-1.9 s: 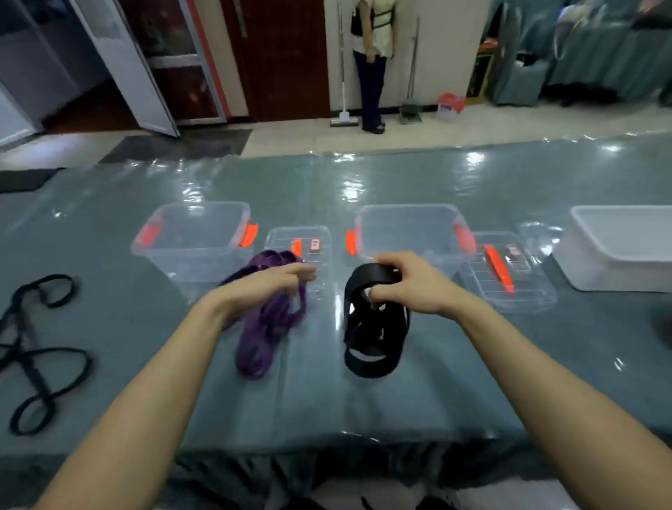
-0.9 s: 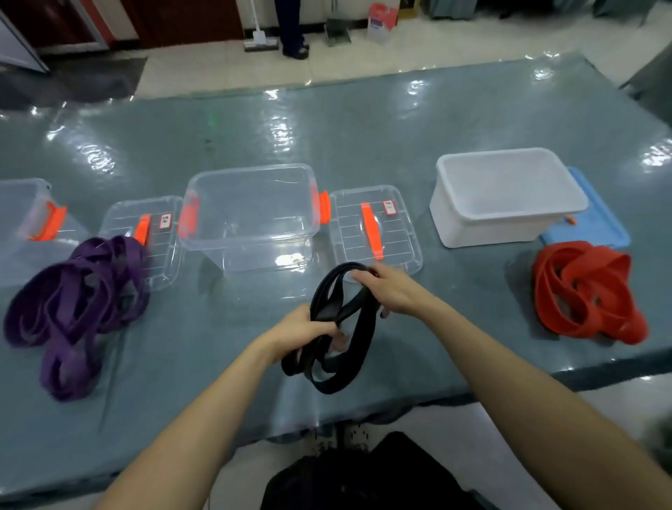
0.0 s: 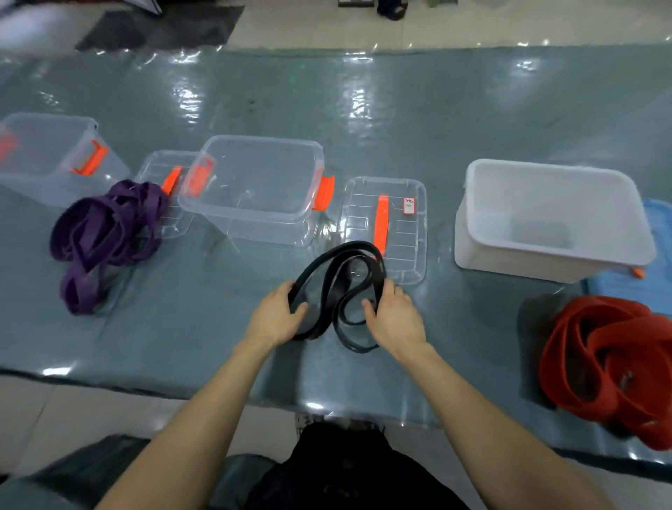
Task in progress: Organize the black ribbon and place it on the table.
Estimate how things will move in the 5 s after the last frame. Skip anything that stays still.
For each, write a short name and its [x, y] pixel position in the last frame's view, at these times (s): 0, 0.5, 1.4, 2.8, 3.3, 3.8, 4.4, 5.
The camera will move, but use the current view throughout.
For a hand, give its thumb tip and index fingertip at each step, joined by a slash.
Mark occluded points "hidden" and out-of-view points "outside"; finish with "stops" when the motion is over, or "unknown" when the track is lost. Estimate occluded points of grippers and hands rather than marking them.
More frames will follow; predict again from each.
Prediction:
wide black ribbon: [341, 292] [356, 312] stops
left hand: [307, 305]/[296, 288] [190, 313]/[186, 305] outside outside outside outside outside outside
right hand: [366, 301]/[384, 292] [262, 305]/[267, 298] outside outside outside outside outside outside

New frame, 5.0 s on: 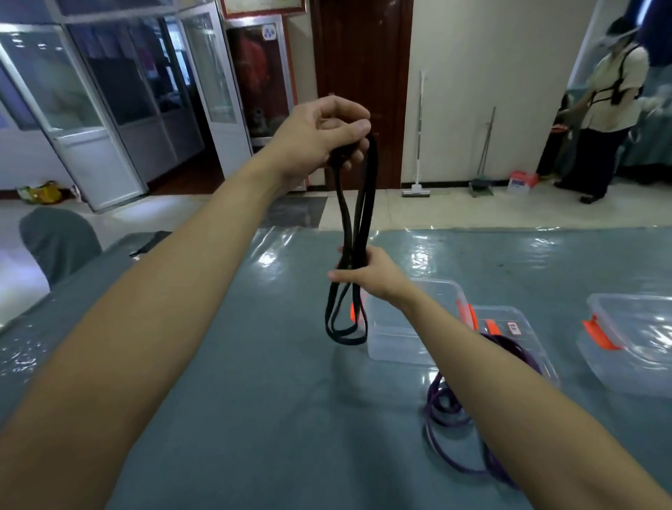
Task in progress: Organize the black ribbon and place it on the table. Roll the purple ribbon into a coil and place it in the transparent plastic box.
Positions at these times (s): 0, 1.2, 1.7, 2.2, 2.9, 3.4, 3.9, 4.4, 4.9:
thin black ribbon: [354, 237] outside outside outside outside outside outside stops
purple ribbon: [457, 421] [457, 421] [457, 421] [457, 421] [457, 421] [457, 421] [457, 421] [473, 404] [470, 407]
left hand: [363, 132]/[363, 127] outside outside outside outside outside [581, 444]/[565, 432] [427, 416]/[399, 412] [415, 397]/[403, 398]
right hand: [330, 279]/[339, 264] outside/[671, 367] outside outside outside outside [660, 412]/[645, 409] [513, 386]/[520, 349] [518, 388]/[518, 385]

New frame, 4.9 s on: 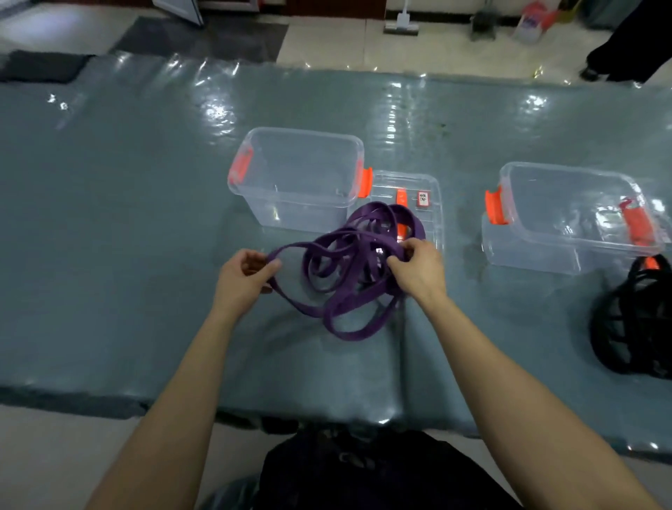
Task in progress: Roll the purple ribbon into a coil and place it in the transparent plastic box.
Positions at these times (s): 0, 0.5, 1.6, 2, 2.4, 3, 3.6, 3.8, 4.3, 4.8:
purple ribbon: [341, 276] [305, 298] [81, 220] [29, 163] outside [87, 121] [93, 107] [73, 98] [86, 122] [92, 144]
left hand: [278, 265]/[267, 266] [216, 279]/[223, 276] outside outside outside outside outside outside outside [104, 31]/[125, 30]
right hand: [389, 260]/[391, 257] [341, 276]/[349, 266] [22, 33]/[33, 14] outside outside outside outside outside outside [158, 53]/[147, 54]

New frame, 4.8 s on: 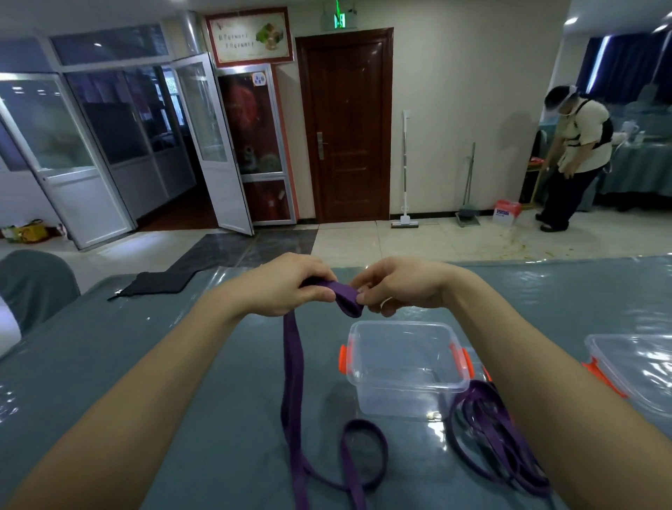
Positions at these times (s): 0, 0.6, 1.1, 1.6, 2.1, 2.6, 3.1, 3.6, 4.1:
purple ribbon: [296, 363] [306, 370] [311, 375] [326, 345] [358, 296] [364, 383] [375, 365] [372, 391] [380, 366]
left hand: [334, 292]/[338, 288] [336, 302]/[340, 290] [340, 311]/[345, 302] [345, 296]/[349, 286] [352, 305]/[351, 286] [370, 388]/[369, 377] [371, 379]/[365, 354] [372, 404]/[368, 385] [371, 383]/[369, 363]
right hand: [361, 299]/[349, 299] [364, 304]/[356, 302] [350, 329]/[361, 322] [361, 302]/[362, 296] [365, 308]/[361, 297] [373, 399]/[376, 381] [382, 375]/[381, 360] [378, 403]/[375, 378] [391, 374]/[390, 364]

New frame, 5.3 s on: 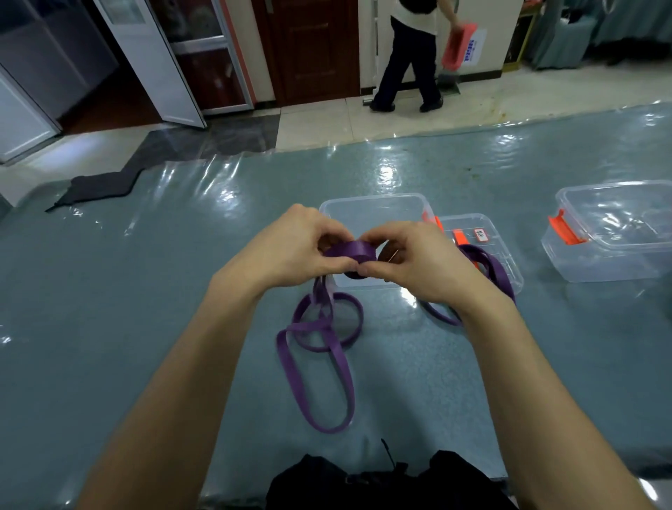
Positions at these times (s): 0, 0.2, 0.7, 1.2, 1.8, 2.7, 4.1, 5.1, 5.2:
purple ribbon: [352, 257] [355, 246] [347, 253] [309, 230] [333, 232] [415, 242] [431, 232] [413, 231] [412, 190]
left hand: [357, 263]/[357, 252] [349, 258]/[354, 236] [339, 267]/[343, 249] [296, 252]/[294, 225] [311, 259]/[310, 234] [408, 252]/[401, 233] [420, 243]/[415, 221] [409, 238]/[407, 224] [405, 197]/[403, 171]
right hand: [357, 269]/[359, 257] [365, 256]/[365, 245] [348, 266]/[350, 242] [312, 244]/[320, 232] [349, 234]/[348, 225] [434, 238]/[432, 233] [442, 236]/[437, 228] [418, 244]/[421, 229] [416, 200]/[415, 186]

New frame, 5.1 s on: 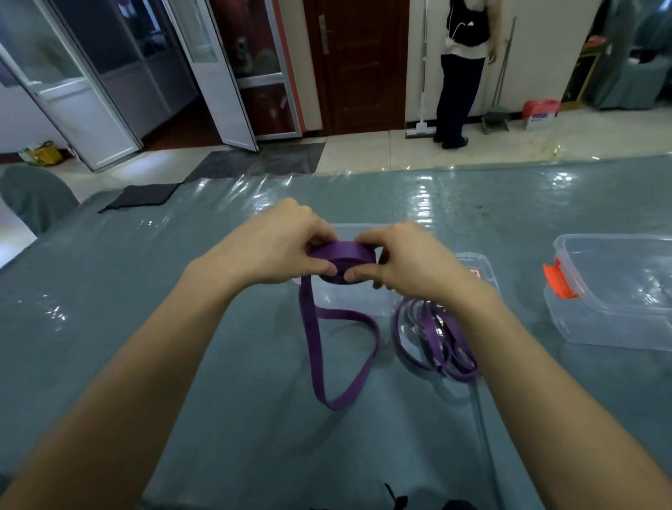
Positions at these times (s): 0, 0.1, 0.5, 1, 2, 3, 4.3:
purple ribbon: [343, 261] [336, 220] [240, 54] [213, 179] [216, 210] [218, 239] [221, 261]
left hand: [335, 268]/[338, 253] [324, 227]/[328, 201] [215, 70]/[221, 48] [194, 176]/[201, 163] [197, 230]/[207, 211] [192, 254]/[203, 231] [202, 265]/[211, 245]
right hand: [344, 275]/[355, 261] [338, 231]/[344, 217] [233, 48]/[241, 39] [205, 180]/[223, 157] [216, 200]/[231, 198] [228, 246]/[237, 238] [219, 266]/[232, 258]

